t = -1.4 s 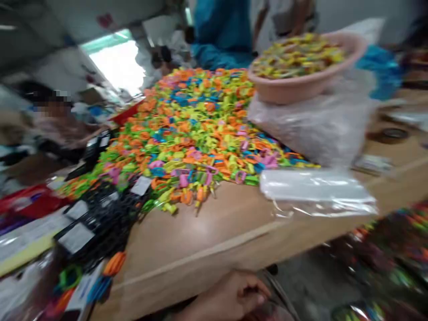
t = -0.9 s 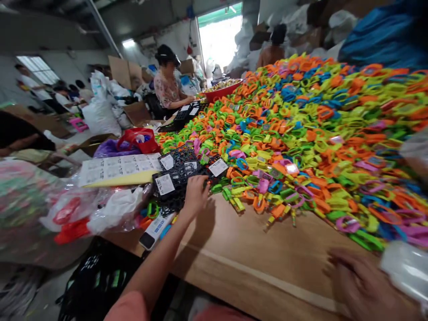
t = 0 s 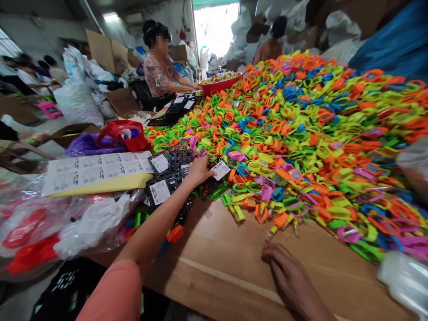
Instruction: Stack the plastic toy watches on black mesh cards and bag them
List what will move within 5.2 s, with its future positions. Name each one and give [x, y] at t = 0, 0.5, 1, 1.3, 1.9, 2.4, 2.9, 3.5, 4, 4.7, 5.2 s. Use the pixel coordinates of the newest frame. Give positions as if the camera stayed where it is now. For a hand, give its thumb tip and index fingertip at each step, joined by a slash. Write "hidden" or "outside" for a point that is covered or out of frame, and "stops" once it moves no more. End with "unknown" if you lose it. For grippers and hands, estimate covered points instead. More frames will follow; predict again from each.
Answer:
black mesh card: [213, 178] [213, 179] [211, 177] [204, 152] [259, 232] [259, 280] [264, 275] [256, 270] [263, 271] [263, 261] [260, 268]
orange toy watch: [280, 221] [280, 221] [280, 221] [280, 221] [280, 221] [280, 221] [280, 221] [287, 229] [269, 228] [234, 245] [222, 255]
left hand: [213, 173]/[209, 159] [216, 173]/[216, 155] [217, 164]/[211, 159] [196, 140]/[186, 143] [250, 232]/[242, 225] [259, 315]/[277, 307] [249, 285]/[255, 260] [274, 296]/[271, 258] [247, 269]/[245, 238] [231, 268]/[229, 234] [229, 260]/[230, 242]
right hand: [271, 258]/[263, 261] [276, 265]/[267, 270] [284, 262]/[274, 263] [286, 259]/[277, 263] [259, 235]/[275, 211] [285, 255]/[277, 247] [270, 237]/[265, 235] [290, 251]/[295, 246] [268, 252]/[270, 252] [233, 256]/[226, 253] [274, 227]/[269, 225]

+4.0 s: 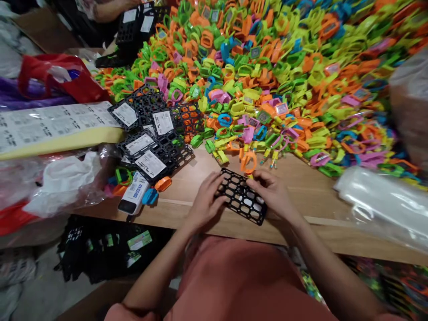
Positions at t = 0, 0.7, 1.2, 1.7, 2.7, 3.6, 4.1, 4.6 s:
orange toy watch: [248, 162] [216, 183] [207, 193] [206, 192] [223, 190] [209, 198] [208, 198] [202, 201]
pink toy watch: hidden hidden hidden [266, 144] hidden [214, 187] [213, 188] [207, 191]
green toy watch: hidden hidden hidden [240, 171] [240, 171] [230, 170] [227, 170] [212, 183]
left hand: [228, 197]/[226, 175] [216, 200]/[212, 176] [214, 195]/[214, 182] [209, 192]/[211, 176] [215, 190]/[219, 177] [214, 195]/[216, 181] [214, 195]/[215, 180] [207, 199]/[214, 188]
right hand: [246, 181]/[248, 182] [217, 191]/[210, 190] [253, 161]/[249, 160] [262, 158]/[271, 141] unknown

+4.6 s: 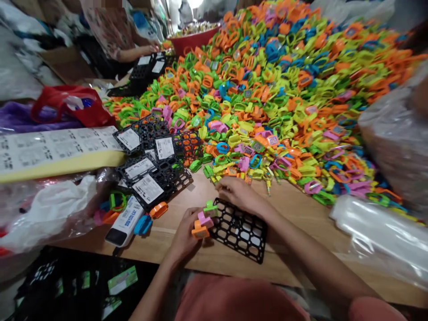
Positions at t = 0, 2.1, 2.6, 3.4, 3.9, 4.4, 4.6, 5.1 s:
black mesh card: [237, 230] [230, 229] [230, 229] [230, 232] [230, 236] [224, 227] [226, 224] [227, 237]
orange toy watch: [200, 231] [189, 229] [189, 229] hidden hidden hidden hidden hidden
pink toy watch: [205, 219] [195, 220] [195, 220] hidden hidden hidden hidden hidden
green toy watch: [211, 210] [202, 210] [202, 210] [205, 207] [208, 205] [205, 206] [204, 206] [201, 206]
yellow toy watch: [217, 181] [207, 201] [207, 201] [208, 201] [204, 201] [199, 201] hidden hidden
orange toy watch: [243, 177] [236, 178] [254, 180] [224, 184] [215, 196] [204, 189] hidden hidden
yellow toy watch: hidden [246, 207] [246, 207] [246, 207] [246, 207] [237, 209] [224, 204] [216, 188]
right hand: [223, 190]/[218, 191] [238, 188]/[237, 187] [251, 194]/[260, 185] [217, 199]/[216, 197] [219, 201]/[212, 201] [241, 196]/[237, 196] [232, 205]/[231, 209] [211, 198]/[206, 196]

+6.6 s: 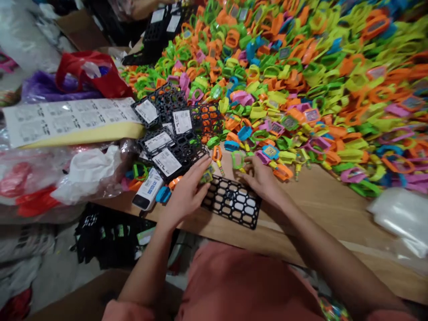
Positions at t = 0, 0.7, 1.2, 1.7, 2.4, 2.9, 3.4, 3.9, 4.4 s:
black mesh card: [231, 202] [234, 194] [237, 198] [240, 196] [241, 195] [250, 208] [248, 204] stops
green toy watch: [237, 160] [227, 180] [215, 203] [219, 201] [227, 208] [233, 213] hidden hidden hidden
orange toy watch: [217, 154] [217, 154] [218, 153] [224, 182] [227, 187] [229, 190] [230, 188] [230, 194] [227, 199]
left hand: [210, 183]/[215, 159] [227, 183]/[220, 158] [217, 180]/[216, 158] [219, 180]/[217, 158] [233, 180]/[222, 154] [234, 182]/[226, 158] [236, 183]/[225, 157] stops
right hand: [240, 175]/[242, 166] [223, 208]/[214, 210] [222, 167]/[222, 160] [223, 194]/[218, 192] [225, 201]/[214, 198] [228, 200]/[222, 196] [231, 201]/[225, 199] [232, 203]/[225, 202] [230, 205]/[219, 202]

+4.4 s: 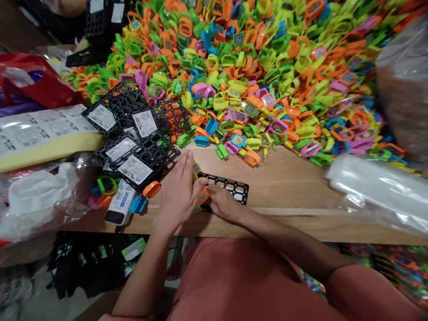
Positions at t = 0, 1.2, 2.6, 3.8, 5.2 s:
black mesh card: [221, 196] [220, 197] [219, 204] [222, 205] [211, 195]
green toy watch: [222, 152] [198, 162] hidden hidden hidden
pink toy watch: [231, 148] [231, 148] [207, 157] hidden hidden
blue toy watch: [238, 141] [238, 141] [238, 141] [212, 161] hidden
orange toy watch: [251, 159] [251, 159] [251, 159] [251, 159] [254, 176]
left hand: [205, 180]/[193, 154] [195, 176]/[191, 155] [197, 178]/[197, 159] [207, 175]/[205, 166] [196, 173]/[200, 160]

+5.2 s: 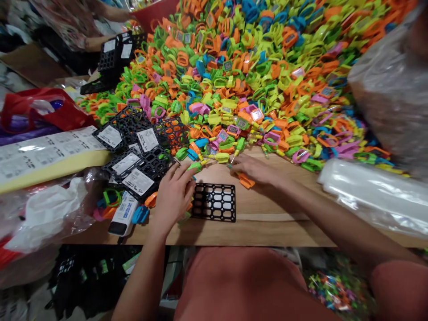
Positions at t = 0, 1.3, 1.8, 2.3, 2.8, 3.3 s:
orange toy watch: [246, 181] [185, 216] [181, 210] [174, 207] [173, 209] [167, 208]
green toy watch: hidden [235, 146] [237, 154] [199, 193] [196, 185] [194, 185]
lime green toy watch: hidden hidden hidden [235, 155] [213, 178] [208, 200]
left hand: [194, 181]/[198, 169] [201, 187]/[193, 167] stops
right hand: [238, 176]/[232, 178] [206, 206]/[198, 208] [237, 167]/[240, 164] [234, 172]/[234, 169] [208, 195]/[208, 194] [210, 205]/[200, 205]

